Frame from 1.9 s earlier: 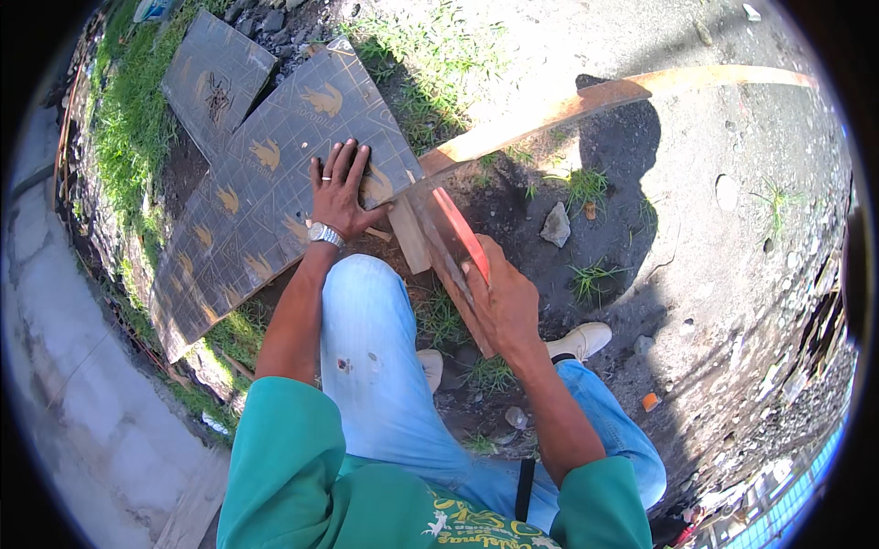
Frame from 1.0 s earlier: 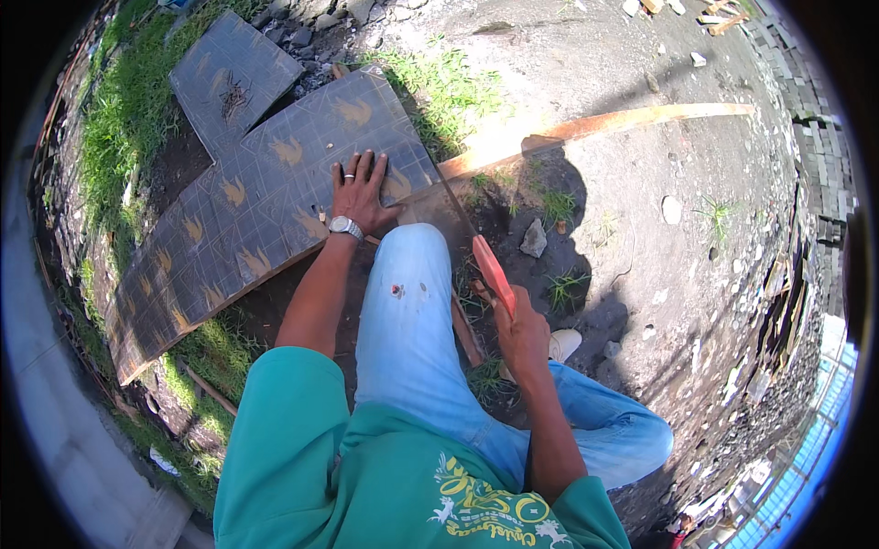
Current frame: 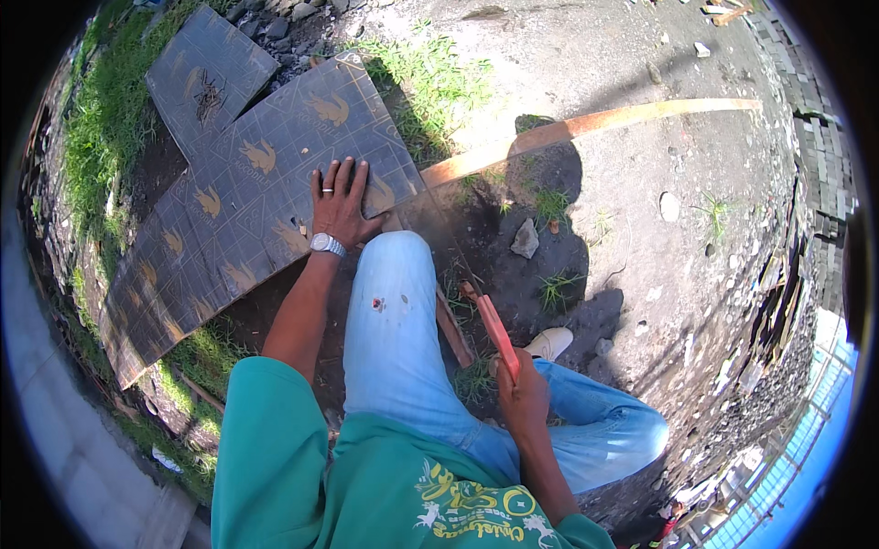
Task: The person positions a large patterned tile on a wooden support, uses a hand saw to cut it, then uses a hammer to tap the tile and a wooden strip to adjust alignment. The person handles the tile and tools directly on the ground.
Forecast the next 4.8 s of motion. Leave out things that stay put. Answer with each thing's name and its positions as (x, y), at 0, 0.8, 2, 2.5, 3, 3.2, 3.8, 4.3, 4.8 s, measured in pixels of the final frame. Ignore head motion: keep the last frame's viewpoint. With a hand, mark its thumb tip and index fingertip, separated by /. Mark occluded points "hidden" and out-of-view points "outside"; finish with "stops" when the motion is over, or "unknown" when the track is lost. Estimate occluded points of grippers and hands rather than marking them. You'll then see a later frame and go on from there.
hand saw with red handle: (475, 285) (451, 233) (428, 184) (430, 190) (432, 198) (480, 291) (438, 207) (430, 189) (431, 191)
right hand: (489, 345)/(501, 334) (472, 293)/(483, 293) (452, 248)/(465, 252) (449, 252)/(465, 256) (453, 264)/(466, 266) (493, 348)/(504, 342) (461, 280)/(476, 279) (450, 256)/(465, 257) (450, 255)/(465, 256)

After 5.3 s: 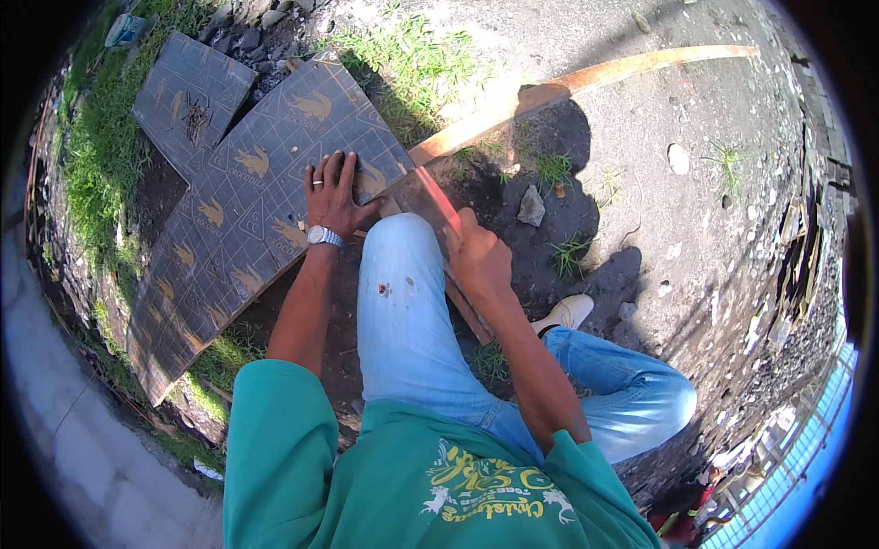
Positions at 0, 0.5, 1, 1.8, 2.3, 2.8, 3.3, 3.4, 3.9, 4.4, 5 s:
hand saw with red handle: (424, 176) (439, 203) (449, 215) (420, 169) (426, 180) (434, 192) (447, 211) (480, 266) (478, 265) (472, 252) (428, 182)
right hand: (457, 242)/(469, 239) (469, 266)/(482, 264) (476, 282)/(490, 279) (451, 234)/(465, 233) (456, 242)/(468, 238) (464, 258)/(477, 256) (474, 274)/(488, 273) (498, 322)/(515, 320) (496, 316)/(509, 313) (485, 300)/(498, 292) (457, 243)/(472, 242)

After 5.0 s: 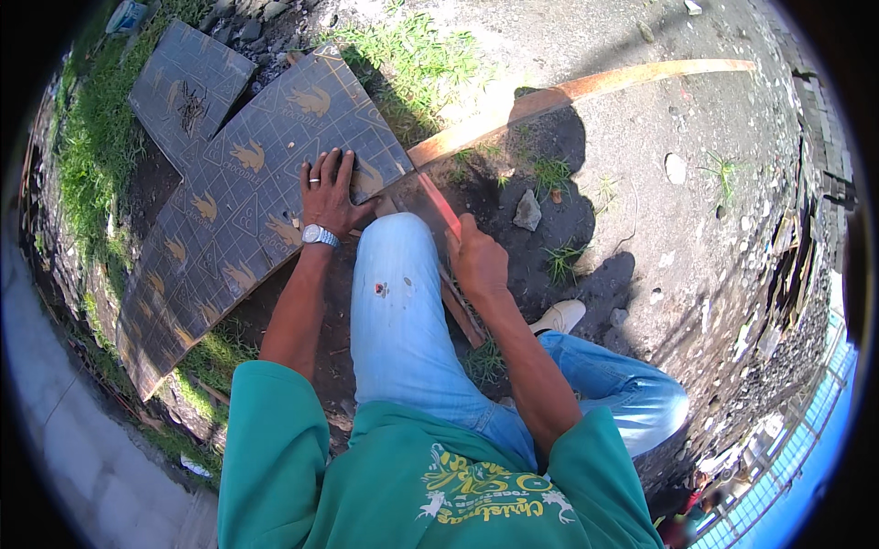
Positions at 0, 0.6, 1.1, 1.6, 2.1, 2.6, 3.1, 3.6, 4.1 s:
hand saw with red handle: (426, 183) (452, 227) (464, 248) (485, 256) (803, 347) (636, 345) (554, 388) (543, 394) (543, 394)
large dark panel with crocodile pattern: (238, 206) (237, 207) (238, 207) (238, 208) (229, 224) (233, 217) (227, 227) (233, 224) (236, 220)
short wooden plank: (386, 207) (386, 207) (386, 207) (386, 207) (386, 207) (386, 207) (386, 207) (386, 207) (391, 226)
left hand: (374, 201)/(350, 151) (374, 200)/(351, 150) (375, 200)/(350, 151) (375, 199)/(349, 150) (370, 198)/(346, 147) (373, 196)/(350, 147) (375, 196)/(351, 145) (372, 190)/(349, 146) (285, 227)/(316, 225)
right hand: (453, 246)/(469, 245) (477, 289)/(490, 288) (483, 305)/(497, 300) (515, 323)/(523, 317) (734, 384)/(730, 382) (637, 404)/(631, 408) (629, 414)/(626, 413) (629, 289)/(645, 264) (386, 249)/(406, 228)

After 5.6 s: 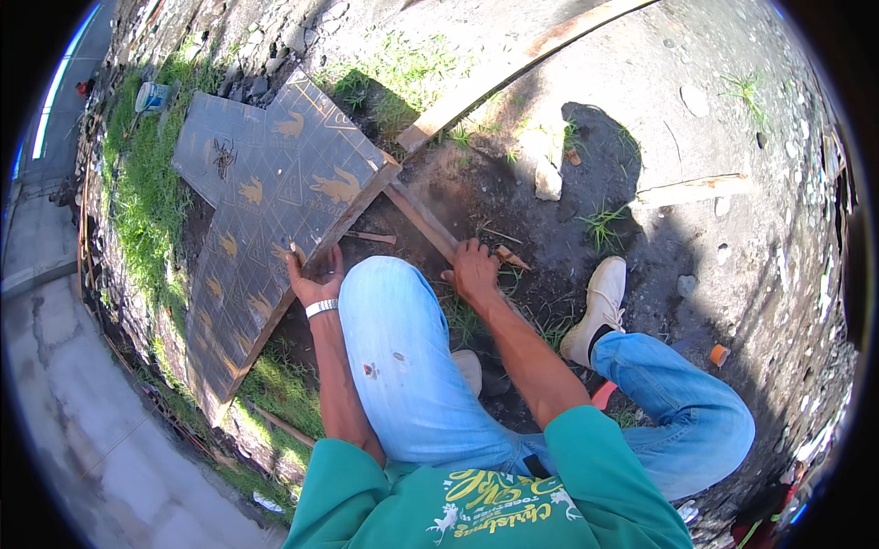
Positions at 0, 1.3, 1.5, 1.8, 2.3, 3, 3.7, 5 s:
large dark panel with crocodile pattern: (254, 247) (243, 269) (235, 295) (242, 291) (267, 257) (286, 231) (275, 254) (235, 231)
long wooden strip: (549, 41) (549, 41) (549, 41) (549, 41) (549, 41) (563, 32) (523, 33) (568, 40)
thin brown wooden stick: (446, 244) (752, 217) (759, 209) stops
left hand: (285, 254)/(301, 247) (294, 253)/(318, 241) (310, 248)/(336, 239) (323, 252)/(347, 244) (320, 257)/(355, 254) (307, 378)/(358, 384) (278, 302)/(311, 305) (215, 342)/(239, 338)
right hand: (448, 271)/(467, 253) (734, 303)/(749, 283) (687, 299)/(691, 286) (695, 291)/(698, 279) (616, 206)/(620, 189) (515, 86)/(499, 58) (414, 107)/(444, 112) (305, 104)/(322, 179)

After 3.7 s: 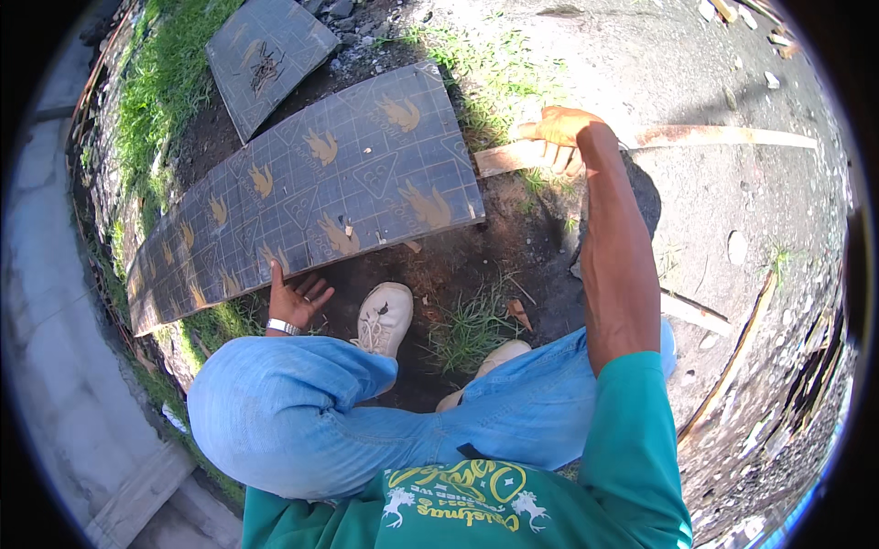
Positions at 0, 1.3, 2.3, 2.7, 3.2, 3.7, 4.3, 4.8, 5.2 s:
large dark panel with crocodile pattern: (286, 206) (260, 181) (241, 193) (270, 188) (261, 190) (264, 196) (228, 237) (249, 229) (291, 207)
long wooden strip: (659, 136) (704, 191) (677, 146) (672, 155) (658, 142) (646, 172) (646, 172) (646, 172) (721, 140)
left hand: (269, 260)/(299, 269) (187, 280)/(211, 278) (191, 299)/(207, 288) (212, 281)/(230, 273) (210, 281)/(228, 273) (216, 263)/(238, 258) (209, 305)/(233, 270) (220, 280)/(230, 271) (279, 257)/(289, 247)
right hand: (515, 135)/(537, 153) (471, 119)/(407, 188) (524, 134)/(551, 159) (531, 165)/(518, 159) (465, 161)/(476, 186) (408, 139)/(408, 135) (425, 179)/(413, 120) (467, 180)/(448, 145) (644, 120)/(644, 121)

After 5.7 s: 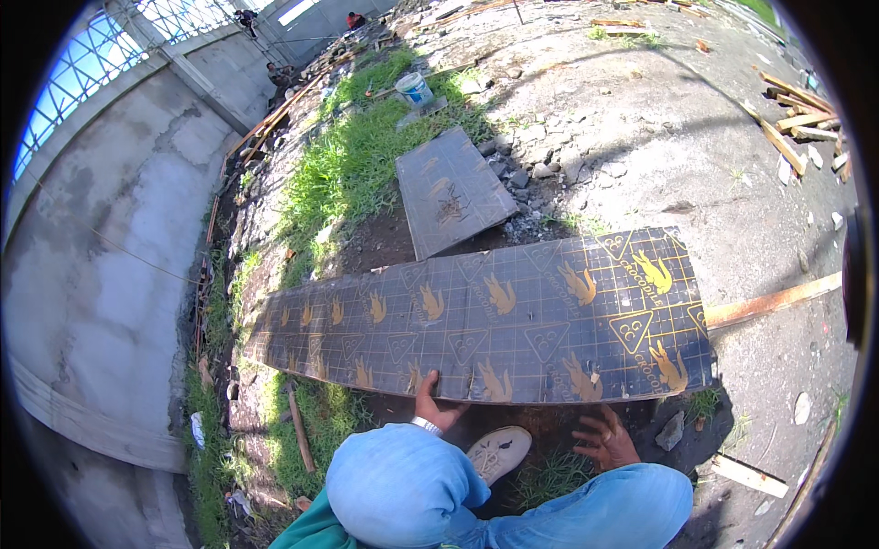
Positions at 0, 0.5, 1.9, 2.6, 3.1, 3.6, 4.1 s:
large dark panel with crocodile pattern: (433, 336) (475, 336) (592, 361) (608, 351) (593, 360) (565, 388) (623, 392)
left hand: (434, 371)/(446, 370) (424, 382)/(453, 388) (504, 405)/(516, 407) (484, 411)/(496, 431) (346, 360)/(354, 376) (346, 343)/(337, 349) (351, 342)/(352, 352)
right hand: (614, 427)/(605, 404) (574, 394)/(577, 384) (719, 430)/(720, 442) (605, 414)/(605, 409) (615, 425)/(618, 419) (675, 441)/(672, 430) (715, 435)/(716, 429)

